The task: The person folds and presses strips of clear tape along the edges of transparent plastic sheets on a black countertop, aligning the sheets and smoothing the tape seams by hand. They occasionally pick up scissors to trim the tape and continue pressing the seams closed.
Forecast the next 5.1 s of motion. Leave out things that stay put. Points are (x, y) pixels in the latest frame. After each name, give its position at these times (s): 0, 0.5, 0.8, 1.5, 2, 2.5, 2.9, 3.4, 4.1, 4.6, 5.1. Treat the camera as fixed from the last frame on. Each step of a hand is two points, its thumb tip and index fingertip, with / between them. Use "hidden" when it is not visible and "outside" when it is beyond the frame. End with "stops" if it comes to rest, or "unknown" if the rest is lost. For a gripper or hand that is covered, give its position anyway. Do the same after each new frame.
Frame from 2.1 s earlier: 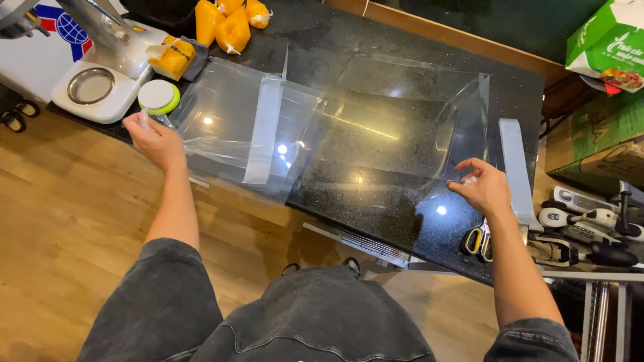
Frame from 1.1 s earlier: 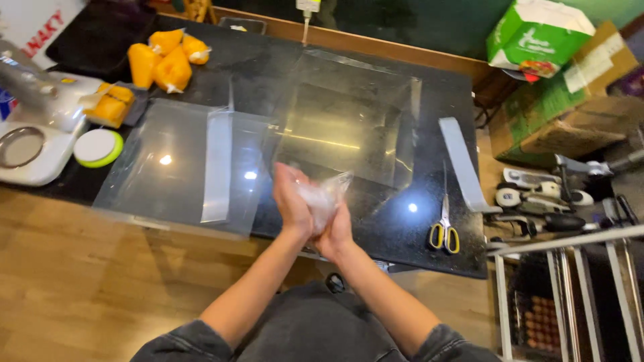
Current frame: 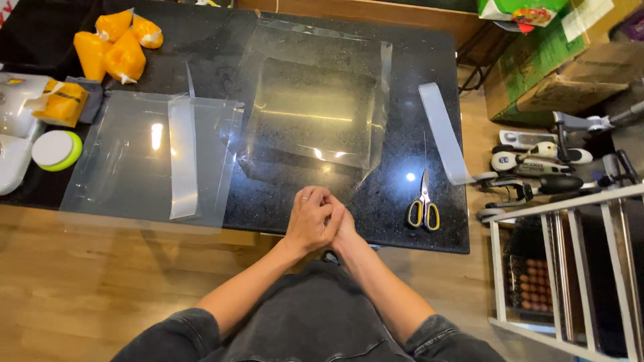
clear plastic box sleeve: (316, 109) (316, 109) (316, 109) (316, 109) (316, 109) (316, 109) (297, 117) (307, 128) (305, 129) (301, 127) (311, 131)
thin clear plastic film: hidden hidden hidden (236, 185) outside hidden hidden hidden hidden hidden hidden
left hand: (339, 213)/(331, 212) (324, 206)/(318, 189) (327, 198)/(324, 182) (203, 186)/(202, 164) (168, 244)/(171, 244) (234, 177)/(229, 173) (340, 188)/(342, 172) (338, 192)/(336, 189) (334, 198)/(333, 201) (336, 199)/(339, 196) (344, 208)/(342, 199)
right hand: (327, 189)/(320, 194) (309, 197)/(296, 195) (320, 166)/(277, 164) (230, 156)/(235, 174) outside (368, 69)/(365, 69) (374, 184)/(367, 172) (345, 194)/(349, 185) (342, 198)/(348, 190) (342, 203)/(342, 183) (390, 191)/(389, 191)

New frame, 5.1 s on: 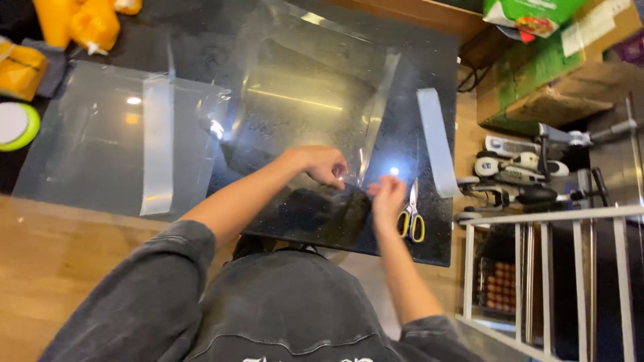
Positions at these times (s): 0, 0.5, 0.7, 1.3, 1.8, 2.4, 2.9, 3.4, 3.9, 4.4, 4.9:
clear plastic box sleeve: (307, 106) (318, 110) (317, 111) (313, 110) (308, 113) (325, 118) (316, 103) (321, 104) (331, 106) (324, 104) (321, 100)
left hand: (337, 191)/(336, 181) (356, 187)/(360, 187) (359, 186)/(361, 187) (355, 195)/(344, 193) (342, 204)/(339, 190) (317, 199)/(305, 202) (295, 192)/(291, 173) (282, 191)/(280, 164) (270, 183)/(249, 144) (260, 181)/(256, 175) (256, 182)/(250, 175)
right hand: (387, 176)/(385, 177) (369, 203)/(365, 195) (368, 202)/(365, 198) (358, 203)/(353, 204) (349, 204)/(338, 204) (361, 187)/(376, 170) (317, 183)/(314, 168) (330, 179)/(334, 149) (384, 176)/(392, 151) (390, 173)/(398, 160) (383, 170)/(390, 159)

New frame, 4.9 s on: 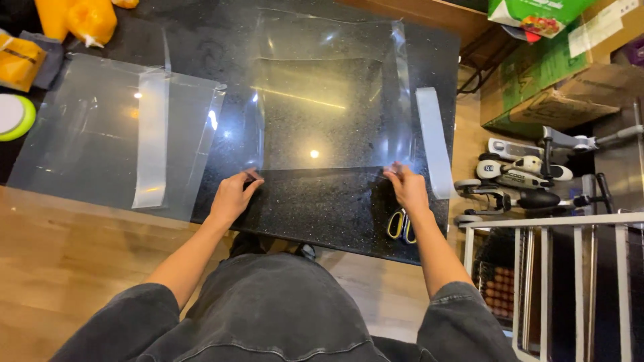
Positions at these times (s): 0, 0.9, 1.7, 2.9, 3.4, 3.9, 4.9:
clear plastic box sleeve: (327, 101) (328, 115) (319, 111) (335, 115) (335, 113) (349, 115) (344, 117)
yellow and black scissors: (402, 219) (402, 219) (402, 219) (402, 219) (402, 219) (420, 207) (371, 226)
left hand: (259, 181)/(254, 174) (226, 163)/(236, 186) (200, 147)/(199, 150) (376, 195)/(365, 189) (367, 182)/(356, 177) (387, 205)/(372, 187) (403, 186)/(384, 182)
right hand: (387, 172)/(395, 162) (397, 180)/(387, 182) (392, 183)/(383, 185) (367, 162)/(378, 144) (371, 166)/(382, 144) (418, 216)/(431, 213) (377, 219)/(359, 229)

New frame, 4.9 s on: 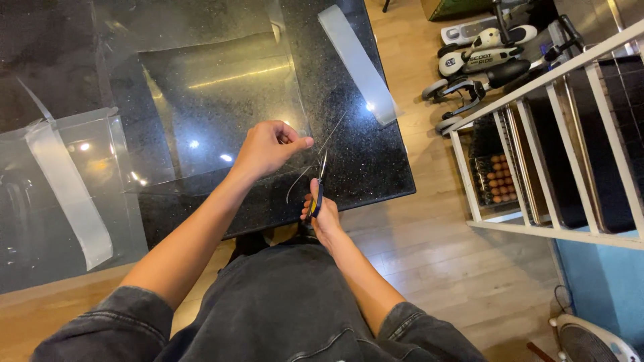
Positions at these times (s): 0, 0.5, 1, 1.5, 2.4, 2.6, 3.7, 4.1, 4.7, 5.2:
clear plastic box sleeve: (206, 101) (206, 96) (208, 94) (214, 80) (184, 88) (179, 85) (183, 86) (184, 86) (190, 86) (191, 79)
yellow and black scissors: (319, 189) (316, 189) (321, 188) (345, 155) (330, 150) stops
left hand: (310, 142)/(293, 146) (311, 146)/(295, 149) (306, 149)/(287, 152) (238, 182)/(210, 181) (277, 118)/(273, 114) (274, 130)/(272, 129) (270, 135)/(270, 138) (266, 132)/(266, 131) (266, 134)/(267, 139) (266, 138)/(265, 141)
right hand: (315, 183)/(306, 198) (311, 184)/(304, 201) (316, 183)/(309, 200) (338, 168)/(351, 155) (284, 103)/(261, 97) (286, 130)/(276, 124) (274, 136)/(281, 129) (272, 136)/(274, 127) (275, 136)/(276, 127) (277, 140)/(277, 135)

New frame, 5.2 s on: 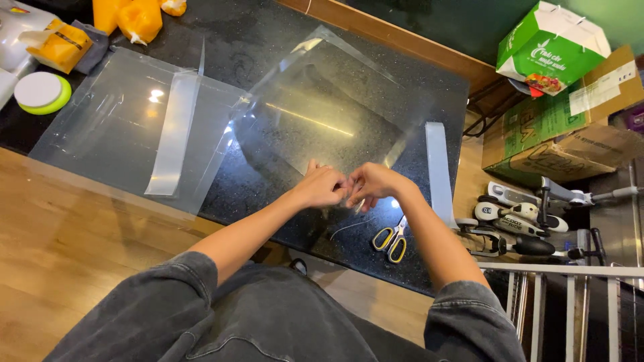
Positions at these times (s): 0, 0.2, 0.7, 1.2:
clear plastic box sleeve: (322, 121) (336, 117) (326, 120) (322, 115)
left hand: (342, 193)/(338, 194) (334, 185)/(330, 187) (293, 185)/(292, 179) (274, 167)/(276, 165)
right hand: (352, 201)/(353, 197) (339, 198)/(341, 196) (385, 161)/(389, 152) (410, 165)/(396, 144)

